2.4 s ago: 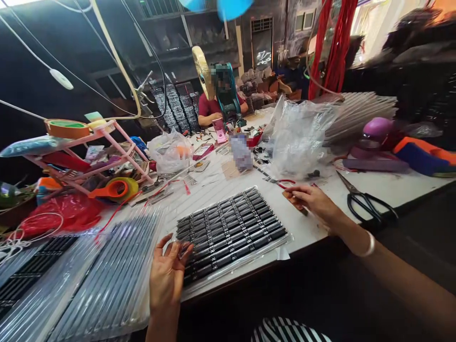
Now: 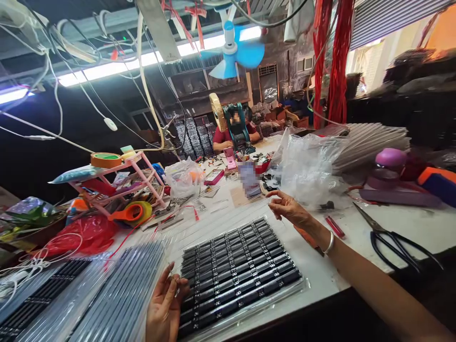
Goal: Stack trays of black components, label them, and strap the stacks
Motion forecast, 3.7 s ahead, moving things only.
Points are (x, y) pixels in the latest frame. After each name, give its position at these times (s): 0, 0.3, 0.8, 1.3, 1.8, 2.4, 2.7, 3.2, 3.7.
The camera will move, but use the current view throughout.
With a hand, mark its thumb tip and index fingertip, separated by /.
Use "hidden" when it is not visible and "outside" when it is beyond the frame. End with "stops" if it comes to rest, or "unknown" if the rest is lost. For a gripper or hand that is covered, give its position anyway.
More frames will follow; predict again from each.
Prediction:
tray of black components: (237, 271) (237, 271) (237, 271) (237, 271) (241, 267) (235, 270) (235, 276) (307, 333) outside
clear ribbed plastic lid: (221, 237) (221, 238) (223, 241) (235, 262) (242, 263) (236, 267) (236, 272) (300, 327) outside
left hand: (177, 280)/(172, 264) (177, 281)/(172, 265) (175, 281)/(171, 267) (178, 297)/(174, 287) (187, 282)/(188, 269) (202, 277)/(196, 258) (191, 274)/(189, 260) (236, 268)/(236, 249) outside/(349, 326)
right hand: (269, 205)/(267, 198) (270, 205)/(267, 198) (268, 207)/(266, 205) (279, 235)/(280, 231) (280, 236)/(271, 226) (254, 255)/(251, 231) (265, 249)/(258, 236) outside/(392, 322) outside

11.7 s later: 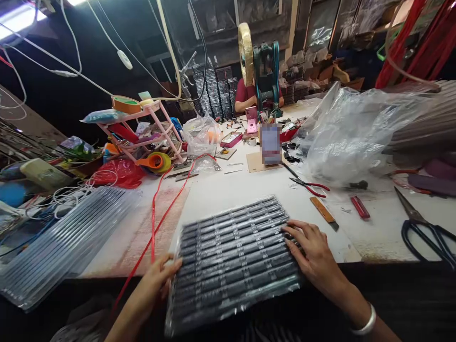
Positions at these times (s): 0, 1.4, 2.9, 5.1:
tray of black components: (232, 261) (251, 212) (236, 226) (241, 224)
clear ribbed plastic tray: hidden (251, 216) (236, 223) (349, 191)
clear ribbed plastic lid: (232, 258) (251, 209) hidden hidden
left hand: (183, 259)/(183, 260) (167, 228)/(175, 224) (185, 235)/(191, 222) (190, 230)/(188, 221)
right hand: (289, 239)/(281, 226) (311, 200)/(309, 196) (280, 216)/(279, 204) (384, 248)/(391, 220)

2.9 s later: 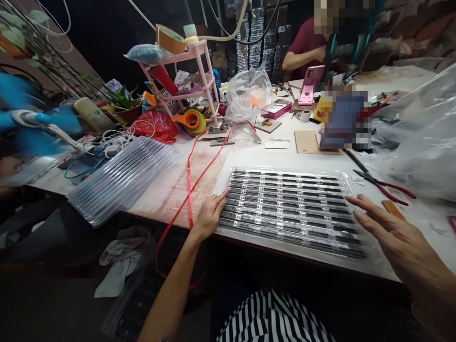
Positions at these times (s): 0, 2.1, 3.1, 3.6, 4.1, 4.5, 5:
clear ribbed plastic tray: (285, 204) outside outside (373, 206) (307, 207) (299, 208) (304, 192)
left hand: (225, 201)/(229, 190) (230, 198)/(225, 187) (230, 200)/(225, 188) (225, 200)/(224, 189) (209, 194)/(220, 189) (225, 194)/(226, 186) (214, 187)/(222, 203)
right hand: (354, 213)/(347, 197) outside outside unknown

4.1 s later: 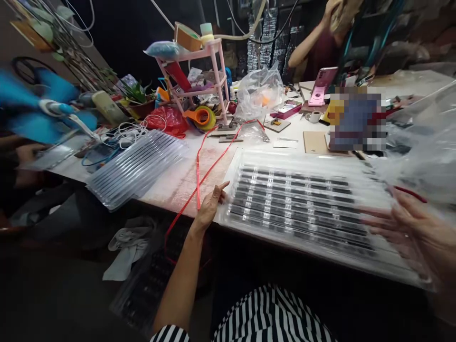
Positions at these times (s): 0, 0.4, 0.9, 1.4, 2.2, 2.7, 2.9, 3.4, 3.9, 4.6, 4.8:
tray of black components: (292, 204) (298, 206) (295, 209) (297, 207) (294, 206) (296, 245) (300, 238) (296, 208) (294, 210) (303, 201) (303, 201)
clear ribbed plastic tray: (313, 204) (306, 204) (312, 189) (298, 205) (292, 204) (293, 242) (296, 235) hidden hidden hidden hidden
clear ribbed plastic lid: hidden hidden hidden hidden hidden hidden hidden (290, 205) (289, 209) (291, 194) (208, 126)
left hand: (219, 186)/(229, 183) (234, 187)/(234, 181) (224, 180)/(230, 196) (234, 188)/(232, 180) (234, 198)/(236, 187) (220, 222)/(229, 209) (224, 196)/(228, 189) (238, 173)/(233, 185) (234, 197)/(231, 189) (232, 189)/(228, 176) (192, 189)/(173, 174)
right hand: (385, 210)/(385, 188) (373, 198)/(371, 185) (383, 192)/(380, 183) (360, 201)/(358, 191) (365, 209)/(344, 191) (394, 280)/(377, 247) (399, 255)/(382, 231) (358, 193)/(366, 212) (357, 233)/(355, 212) (371, 223)/(363, 201) (410, 217)/(410, 191)

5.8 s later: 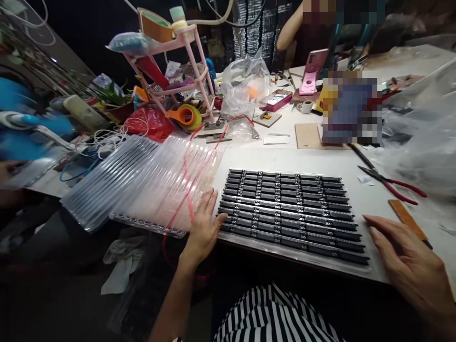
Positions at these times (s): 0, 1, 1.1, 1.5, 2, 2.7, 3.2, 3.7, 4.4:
tray of black components: (289, 211) (286, 208) (290, 207) (290, 204) (295, 203) (290, 207) (286, 206) (286, 206) (294, 206)
left hand: (224, 212)/(217, 191) (240, 183)/(233, 166) (238, 181)/(230, 165) (236, 179)/(227, 165) (229, 216)/(219, 190) (236, 232)/(221, 200) (236, 229)/(225, 201) (236, 229)/(228, 202) (237, 225)/(215, 196)

